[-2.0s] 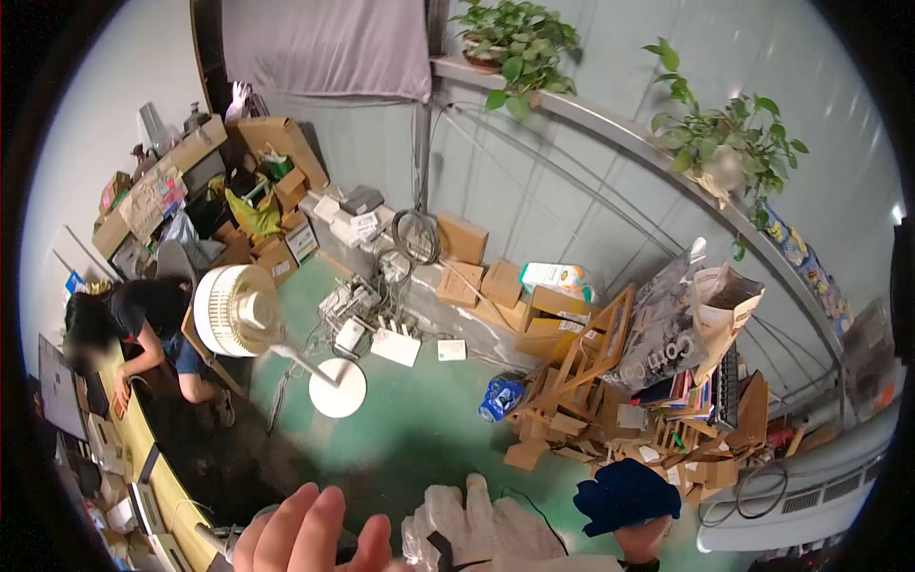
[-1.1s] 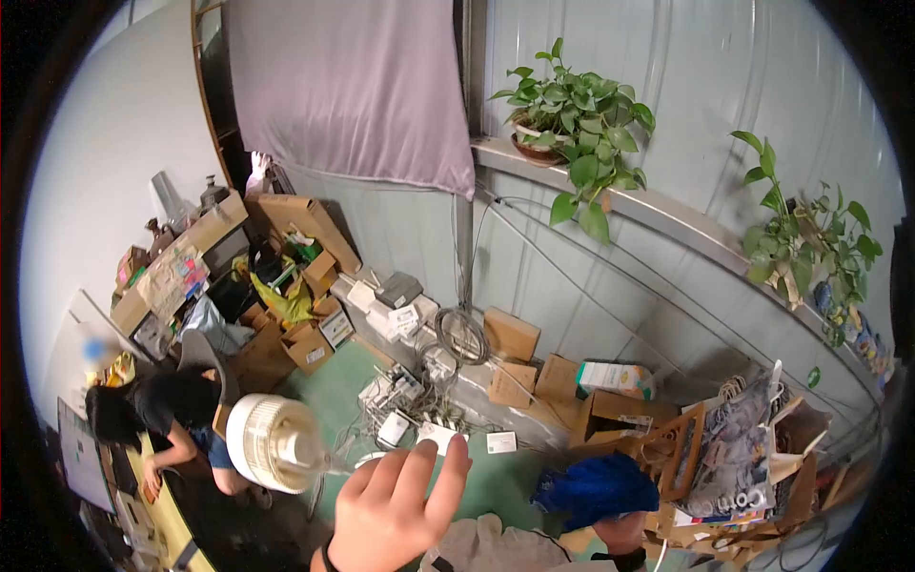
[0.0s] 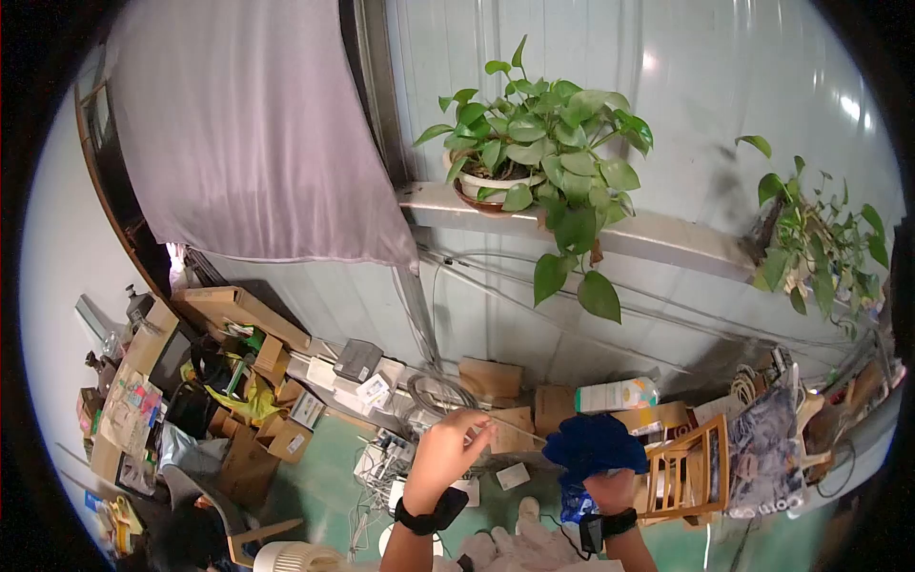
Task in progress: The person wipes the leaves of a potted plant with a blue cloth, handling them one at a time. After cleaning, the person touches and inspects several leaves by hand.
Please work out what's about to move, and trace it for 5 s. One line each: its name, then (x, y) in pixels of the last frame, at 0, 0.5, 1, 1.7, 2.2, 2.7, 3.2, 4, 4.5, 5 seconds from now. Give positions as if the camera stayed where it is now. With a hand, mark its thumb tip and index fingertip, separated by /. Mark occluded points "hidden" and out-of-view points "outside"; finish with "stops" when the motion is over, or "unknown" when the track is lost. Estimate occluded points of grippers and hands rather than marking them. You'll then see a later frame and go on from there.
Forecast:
blue cloth: (595, 446) (600, 376) (603, 345) (559, 334) (558, 306) (562, 300) (565, 301) (568, 309) (573, 315) (580, 339)
left hand: (492, 430)/(484, 421) (535, 347)/(527, 334) (546, 299)/(533, 293) (536, 303)/(534, 304) (533, 308)/(532, 302) (544, 316)/(541, 310) (550, 274)/(552, 274) (568, 278)/(566, 280) (576, 272)/(573, 275) (577, 273)/(576, 279)
right hand: (629, 440)/(607, 424) (622, 366)/(600, 354) (601, 342)/(594, 322) (536, 340)/(539, 306) (550, 315)/(553, 296) (574, 294)/(574, 285) (587, 281)/(581, 269) (588, 286)/(583, 277) (593, 288)/(587, 277) (590, 326)/(587, 311)

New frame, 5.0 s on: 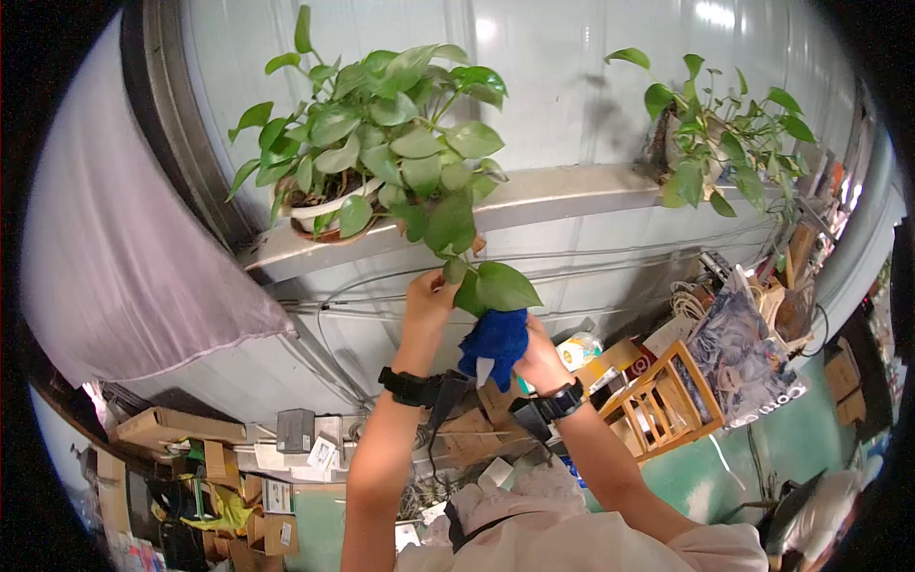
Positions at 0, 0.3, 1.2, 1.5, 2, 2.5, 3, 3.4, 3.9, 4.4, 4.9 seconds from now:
blue cloth: (495, 342) (507, 341) (469, 308) (473, 309) (474, 308) (474, 316) (472, 319) (476, 335) (502, 350) (504, 346) (473, 330)
left hand: (462, 270)/(464, 277) (454, 279)/(453, 280) (451, 315)/(454, 303) (423, 291)/(425, 281) (449, 268)/(450, 270) (453, 273)/(452, 276) (462, 283)/(456, 283) (460, 281)/(459, 280) (444, 278)/(432, 269) (440, 305)/(429, 287) (435, 334)/(439, 307)
right hand: (499, 324)/(490, 307) (517, 327)/(505, 313) (487, 275)/(470, 270) (497, 275)/(479, 273) (491, 274)/(476, 273) (488, 282)/(478, 277) (491, 281)/(475, 278) (485, 315)/(480, 301) (511, 339)/(503, 327) (516, 331)/(505, 313) (484, 307)/(472, 299)

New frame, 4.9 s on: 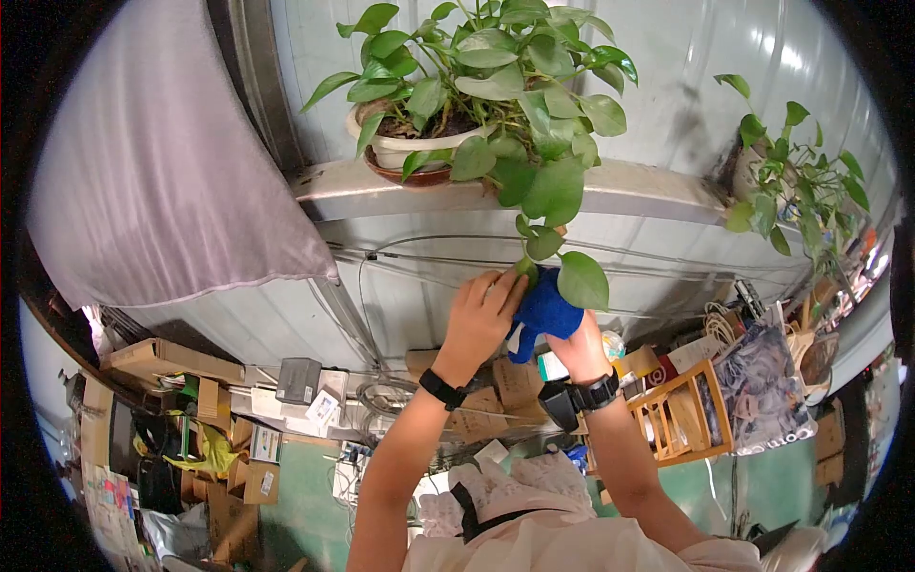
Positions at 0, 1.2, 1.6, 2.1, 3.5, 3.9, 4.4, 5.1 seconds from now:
blue cloth: (546, 310) (541, 296) (538, 304) (562, 358) (635, 335) (606, 292) (585, 291) (584, 298)
left hand: (507, 308)/(521, 281) (535, 254)/(528, 256) (535, 258)/(528, 254) (529, 249)/(523, 241) (588, 294)/(583, 295) (578, 307)/(572, 304) (570, 325)/(566, 308) (574, 261)/(569, 268)
right hand: (563, 289)/(549, 278) (554, 278)/(543, 264) (545, 294)/(539, 280) (576, 348)/(569, 332) (664, 336)/(650, 315) (611, 282)/(602, 262) (581, 278)/(581, 261) (589, 282)/(588, 265)

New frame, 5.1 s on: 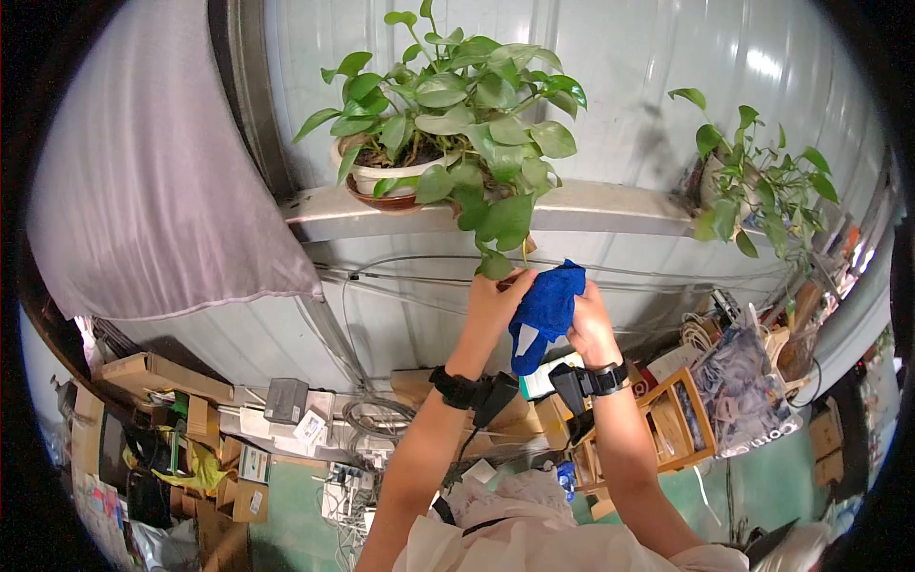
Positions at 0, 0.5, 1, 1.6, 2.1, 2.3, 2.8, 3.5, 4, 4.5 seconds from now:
blue cloth: (546, 307) (552, 312) (553, 317) (557, 324) (565, 362) (560, 356) (566, 317) (576, 300) (566, 299) (569, 301)
left hand: (533, 273)/(531, 280) (533, 265)/(536, 274) (540, 276)/(532, 281) (551, 282)/(546, 266) (554, 277)/(546, 267) (570, 276)/(562, 269) (571, 267)/(563, 260) (555, 266)/(551, 265) (552, 268)/(549, 272) (550, 269)/(544, 271)
right hand: (550, 292)/(549, 277) (556, 298)/(555, 284) (555, 310)/(560, 287) (561, 315)/(561, 296) (574, 355)/(572, 338) (574, 350)/(565, 335) (574, 305)/(574, 293) (580, 287)/(582, 273) (566, 286)/(571, 268) (571, 286)/(573, 267)

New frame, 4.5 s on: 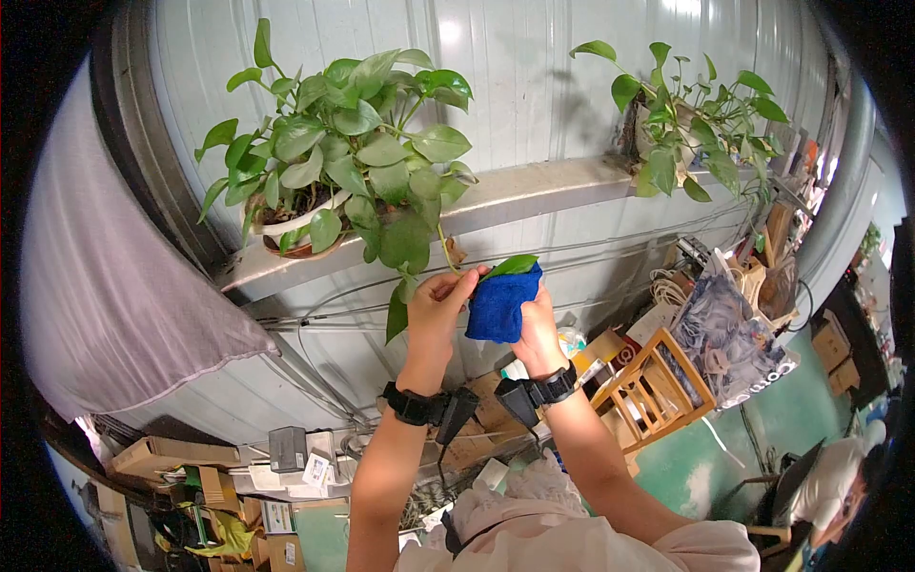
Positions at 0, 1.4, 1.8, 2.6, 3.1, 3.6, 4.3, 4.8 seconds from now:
blue cloth: (502, 305) (508, 308) (523, 306) (518, 335) (507, 323) (517, 336) (502, 346) (489, 324)
left hand: (474, 276)/(471, 279) (480, 286)/(477, 287) (482, 287)/(479, 288) (481, 297)/(470, 290) (481, 312)/(476, 303) (450, 317)/(448, 311) (469, 321)/(470, 319) (455, 308)/(454, 307)
right hand: (501, 288)/(498, 268) (512, 295)/(508, 276) (536, 286)/(534, 269) (529, 323)/(523, 303) (511, 311)/(500, 288) (526, 322)/(518, 306) (512, 322)/(494, 313) (488, 306)/(485, 292)

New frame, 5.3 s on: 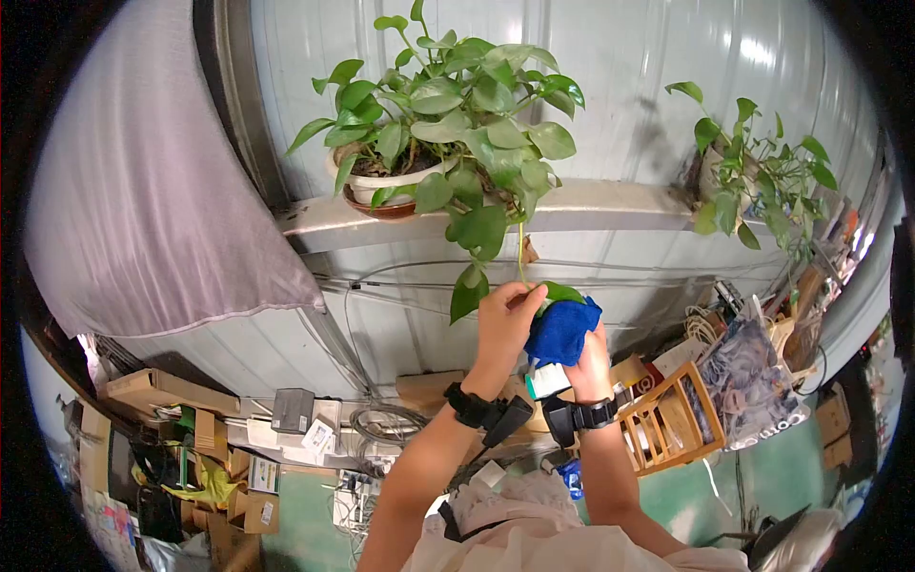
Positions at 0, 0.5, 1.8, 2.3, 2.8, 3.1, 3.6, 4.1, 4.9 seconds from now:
blue cloth: (562, 330) (586, 370) (548, 330) (533, 304) (540, 297) (532, 303) (535, 304) (537, 312) (549, 325)
left hand: (543, 289)/(539, 292) (524, 299)/(514, 287) (520, 310)/(514, 316) (506, 318)/(502, 310) (518, 316)/(515, 306) (507, 312)/(508, 307) (519, 272)/(522, 286) (536, 265)/(534, 273) (537, 267)/(534, 272)
right hand: (569, 317)/(565, 303) (618, 344)/(595, 335) (559, 313)/(544, 291) (525, 287)/(519, 263) (537, 284)/(524, 269) (538, 293)/(527, 275) (551, 295)/(542, 271) (553, 296)/(541, 274) (561, 318)/(550, 294)

